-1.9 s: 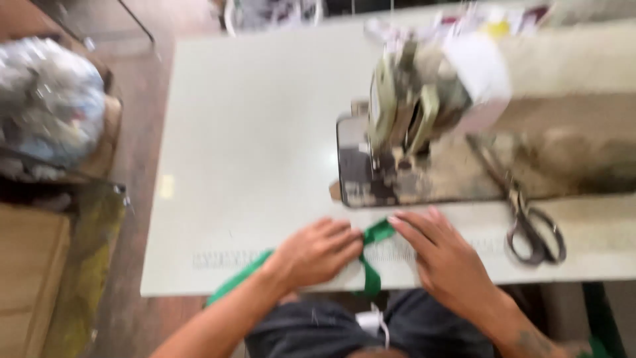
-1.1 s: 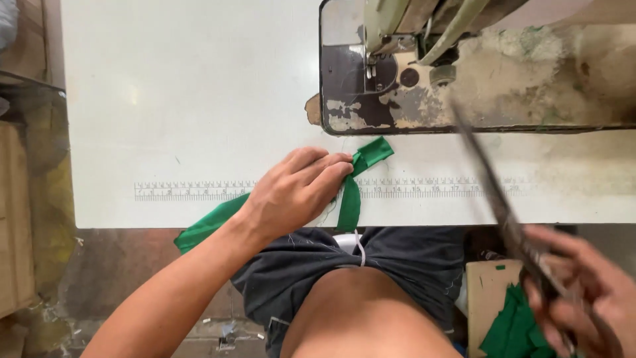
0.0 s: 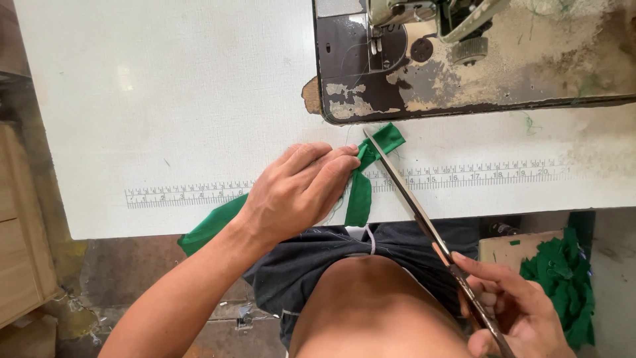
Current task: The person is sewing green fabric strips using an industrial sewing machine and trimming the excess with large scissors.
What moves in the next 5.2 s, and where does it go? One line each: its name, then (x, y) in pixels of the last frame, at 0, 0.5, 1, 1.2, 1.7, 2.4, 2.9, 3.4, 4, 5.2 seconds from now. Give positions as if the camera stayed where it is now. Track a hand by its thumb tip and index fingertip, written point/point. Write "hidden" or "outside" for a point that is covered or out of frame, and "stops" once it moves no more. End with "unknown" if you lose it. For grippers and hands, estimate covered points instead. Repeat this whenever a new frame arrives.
large metal scissors: (442, 249) (439, 243) (586, 93) (586, 66) (586, 76) stops
green sewn fabric strip: (246, 202) (245, 200) (248, 204) (249, 205) (405, 131) (389, 190) (402, 192) (393, 163) (385, 151) (393, 177)
left hand: (348, 166)/(352, 161) (347, 166)/(351, 162) (356, 176)/(363, 175) (353, 171)/(368, 173) (363, 170)/(386, 148) (415, 208)/(379, 148) (414, 206)/(404, 160) (411, 217)/(397, 172) (412, 183)/(385, 130) (383, 145)/(375, 114)
right hand: (480, 341)/(459, 257) (456, 320)/(454, 252) (554, 163)/(574, 122) (528, 148)/(541, 97) outside outside (596, 245)/(599, 237) (382, 56)/(406, 54) (385, 108)/(383, 67) (396, 120)/(384, 114)

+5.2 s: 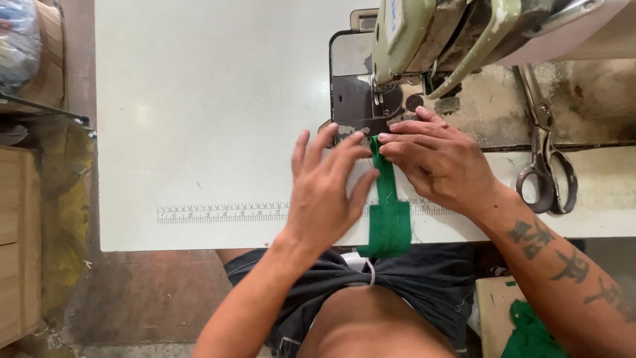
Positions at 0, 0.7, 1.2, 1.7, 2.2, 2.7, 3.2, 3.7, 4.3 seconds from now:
green sewn fabric strip: (389, 204) (388, 205) (388, 205) (388, 203) (388, 206) (389, 207) (389, 207) (344, 188) (259, 125)
left hand: (380, 176)/(374, 151) (379, 174)/(369, 140) (380, 151)/(367, 139) (379, 138)/(370, 133) (375, 135)/(371, 131) (374, 137)/(372, 133) (387, 185)/(373, 140) (330, 209)/(334, 169) (362, 164)/(366, 143)
right hand: (391, 156)/(381, 152) (383, 150)/(381, 141) (388, 156)/(385, 140) (385, 143)/(391, 133) (384, 141)/(390, 132) (384, 139)/(389, 136) (402, 156)/(384, 147) (387, 165)/(378, 150) (378, 153)/(375, 141)

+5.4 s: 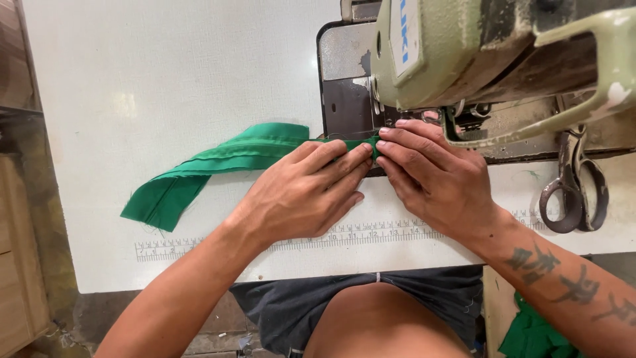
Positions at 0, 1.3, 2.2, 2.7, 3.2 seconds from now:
green sewn fabric strip: (243, 151) (245, 159) (242, 134) (246, 133) (238, 136)
left hand: (366, 194)/(371, 159) (368, 192)/(371, 155) (371, 177)/(375, 120) (376, 175)/(375, 119) (375, 185)/(367, 127)
right hand: (381, 158)/(378, 146) (408, 161)/(381, 156) (438, 147)/(393, 118) (441, 143)/(387, 112) (492, 99)/(410, 93)

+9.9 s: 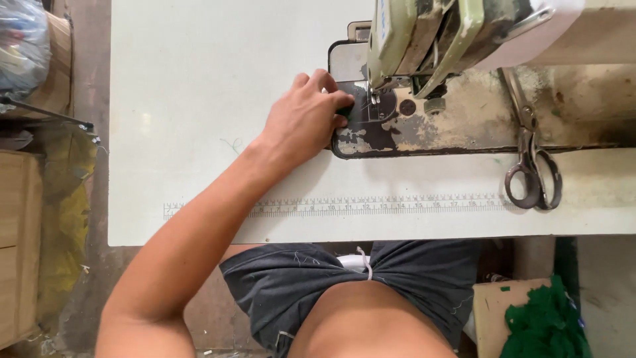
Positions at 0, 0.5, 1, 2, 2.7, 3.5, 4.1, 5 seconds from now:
large metal scissors: (526, 124) (526, 124) (526, 124) (455, 264) (389, 269) (464, 242) (480, 231) (408, 282)
green sewn fabric strip: (343, 107) (267, 173) (323, 239) (347, 236) (342, 216) (292, 200) (298, 215) (289, 219)
left hand: (342, 122)/(344, 109) (335, 116)/(328, 111) (341, 203)/(343, 197) (357, 228)/(345, 184) (346, 216)/(312, 187) (271, 215)/(293, 202) (282, 210)/(297, 212) (272, 200)/(296, 186)

